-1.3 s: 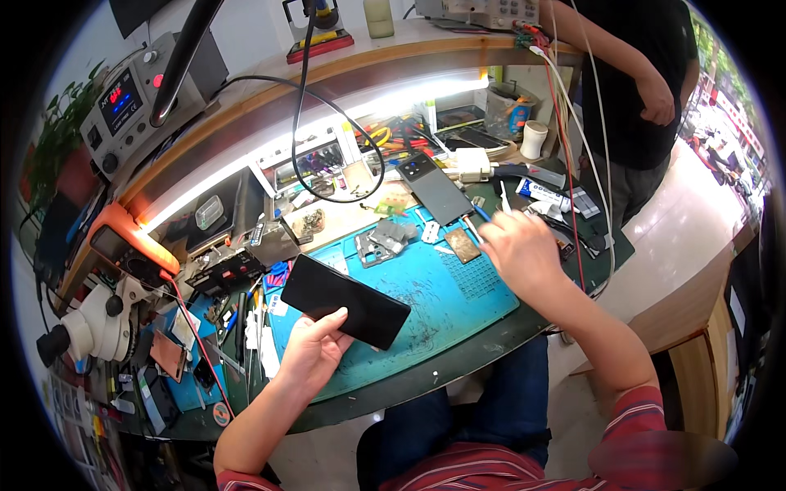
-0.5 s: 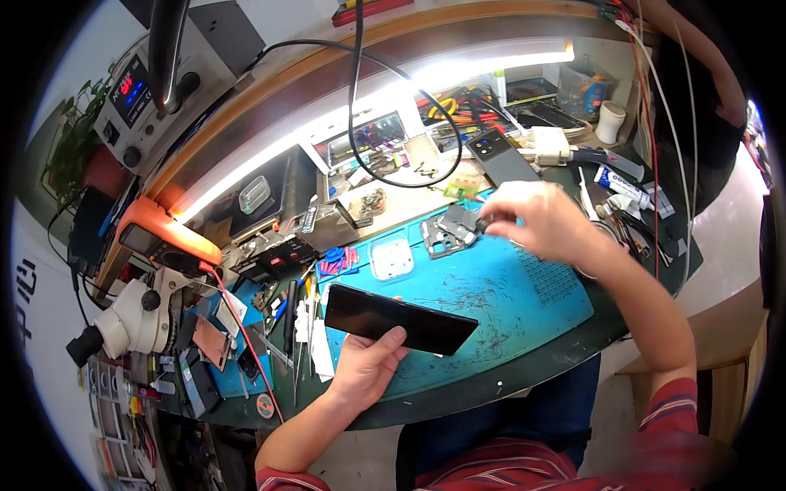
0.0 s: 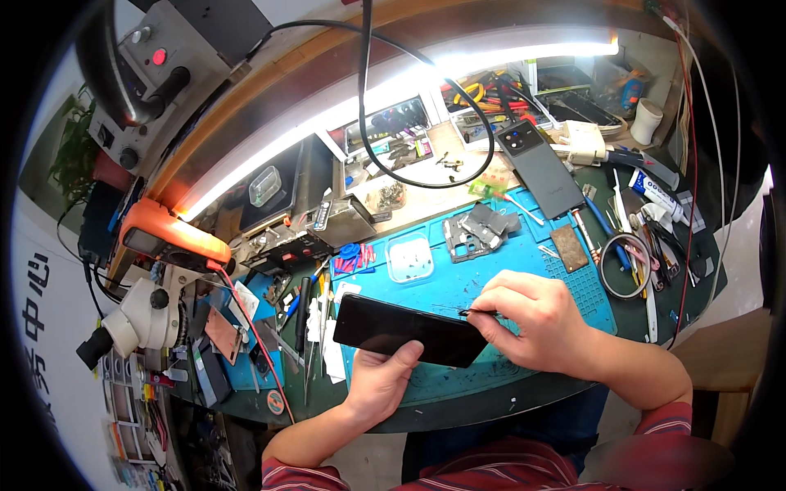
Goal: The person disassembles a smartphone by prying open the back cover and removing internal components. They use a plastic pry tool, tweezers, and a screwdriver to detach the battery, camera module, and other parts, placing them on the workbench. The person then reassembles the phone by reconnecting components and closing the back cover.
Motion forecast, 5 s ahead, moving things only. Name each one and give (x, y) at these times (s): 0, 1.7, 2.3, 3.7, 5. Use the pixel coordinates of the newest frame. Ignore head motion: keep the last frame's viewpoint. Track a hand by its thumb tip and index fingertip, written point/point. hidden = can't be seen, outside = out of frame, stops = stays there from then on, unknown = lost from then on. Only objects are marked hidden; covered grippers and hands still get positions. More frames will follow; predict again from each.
black smartphone with open back: (410, 331) (404, 338) (403, 344) (409, 337) (438, 350)
double-edge razor blade: (474, 312) (470, 327) (470, 328) (431, 318) (514, 295)
left hand: (412, 348)/(408, 318) (403, 353)/(405, 326) (415, 363)/(408, 327) (425, 356)/(418, 326) (433, 354)/(432, 317)
right hand: (476, 318)/(479, 311) (485, 334)/(488, 330) (480, 335)/(490, 333) (440, 327)/(448, 322) (562, 312)/(563, 291)

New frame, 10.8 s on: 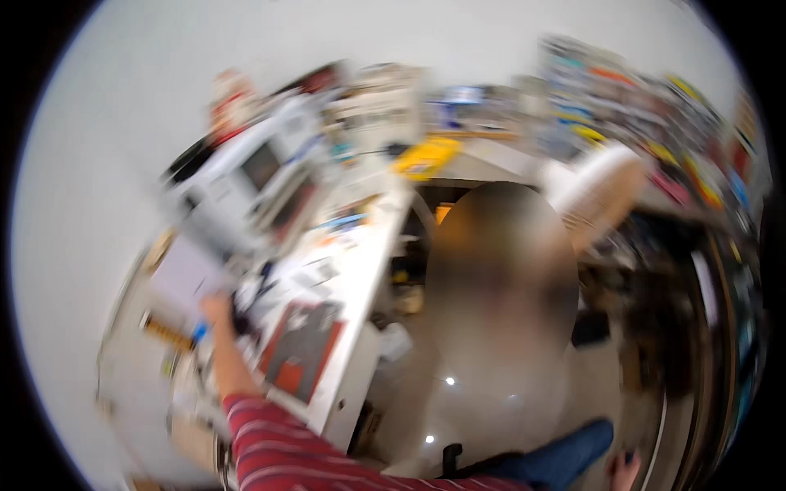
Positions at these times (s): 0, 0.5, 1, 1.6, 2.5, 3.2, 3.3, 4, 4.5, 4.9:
right hand: (621, 450)/(620, 451) (628, 473)/(629, 472) unknown

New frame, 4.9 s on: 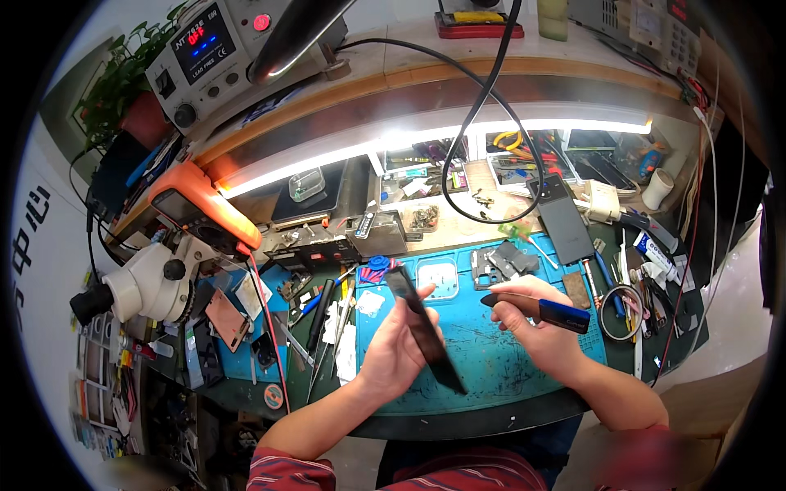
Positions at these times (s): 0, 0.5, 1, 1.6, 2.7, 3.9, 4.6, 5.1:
black smartphone with open back: (425, 329) (429, 327) (424, 314) (416, 345) (472, 362) (455, 368) stops
blue-handled metal pry tool: (538, 311) (535, 319) (526, 338) (548, 358) (552, 347) (585, 288) stops
left hand: (398, 298)/(434, 288) (403, 306)/(428, 292) (420, 323)/(419, 298) (392, 300)/(456, 302) (464, 395)/(475, 332) (445, 357)/(459, 349) (457, 353)/(457, 346) (436, 380)/(463, 371)
right hand: (495, 312)/(489, 300) (489, 325)/(484, 312) (487, 328)/(485, 311) (552, 335)/(544, 313) (563, 363)/(568, 321) (580, 348)/(583, 318) stops

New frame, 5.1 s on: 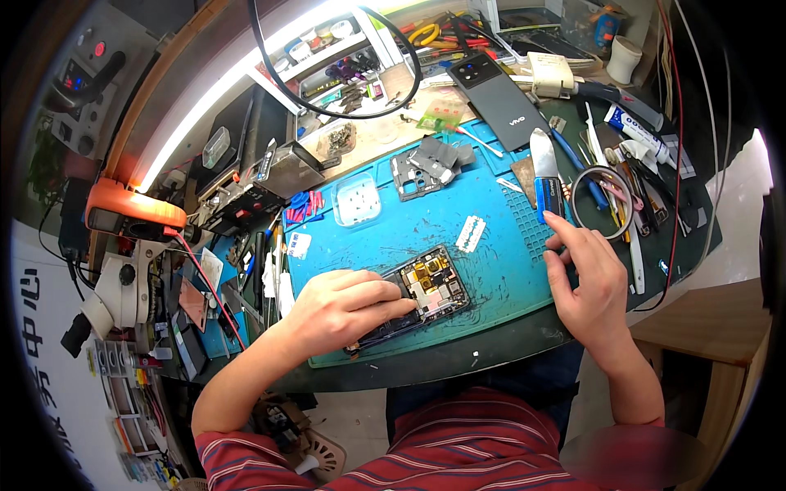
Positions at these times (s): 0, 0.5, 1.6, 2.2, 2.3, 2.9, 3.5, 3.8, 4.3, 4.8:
left hand: (383, 317)/(409, 301) (390, 313)/(413, 299) (369, 325)/(363, 310) (372, 328)/(355, 302) (372, 328)/(355, 301) (373, 326)/(352, 296) (388, 338)/(379, 306) (411, 328)/(426, 289) (402, 321)/(428, 298) (406, 335)/(420, 304)
right hand: (553, 257)/(549, 215) (555, 257)/(549, 216) (438, 304)/(435, 297) (447, 300)/(442, 291) (447, 300)/(443, 291) (443, 298)/(449, 286) (428, 291)/(450, 294) (453, 265)/(467, 273) (535, 284)/(530, 276) (623, 242)/(616, 220)

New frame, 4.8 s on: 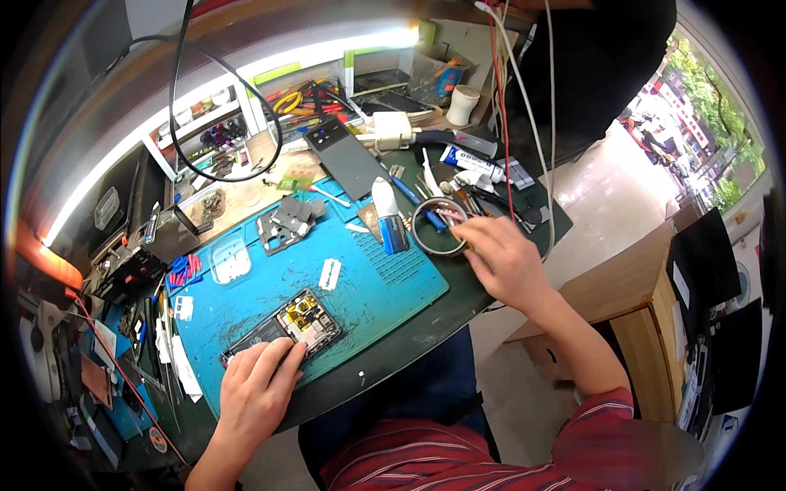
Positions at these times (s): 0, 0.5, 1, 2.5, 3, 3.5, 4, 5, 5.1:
thin tape roll: (440, 226) (424, 182) stops
metal tweezers with yellow band: hidden hidden (488, 226) (386, 371) stops
left hand: (296, 379)/(300, 346) (295, 376)/(300, 348) (296, 357)/(300, 347) (273, 395)/(265, 387) (271, 405)/(272, 381) (264, 401)/(266, 384) (264, 403)/(261, 410) (276, 402)/(271, 388) (278, 403)/(274, 386)
right hand: (468, 253)/(456, 236) (457, 205)/(461, 200) (512, 226)/(515, 225) (368, 367)/(355, 352) (367, 367)/(355, 352) (368, 367)/(356, 352) (368, 362)/(354, 345) stops

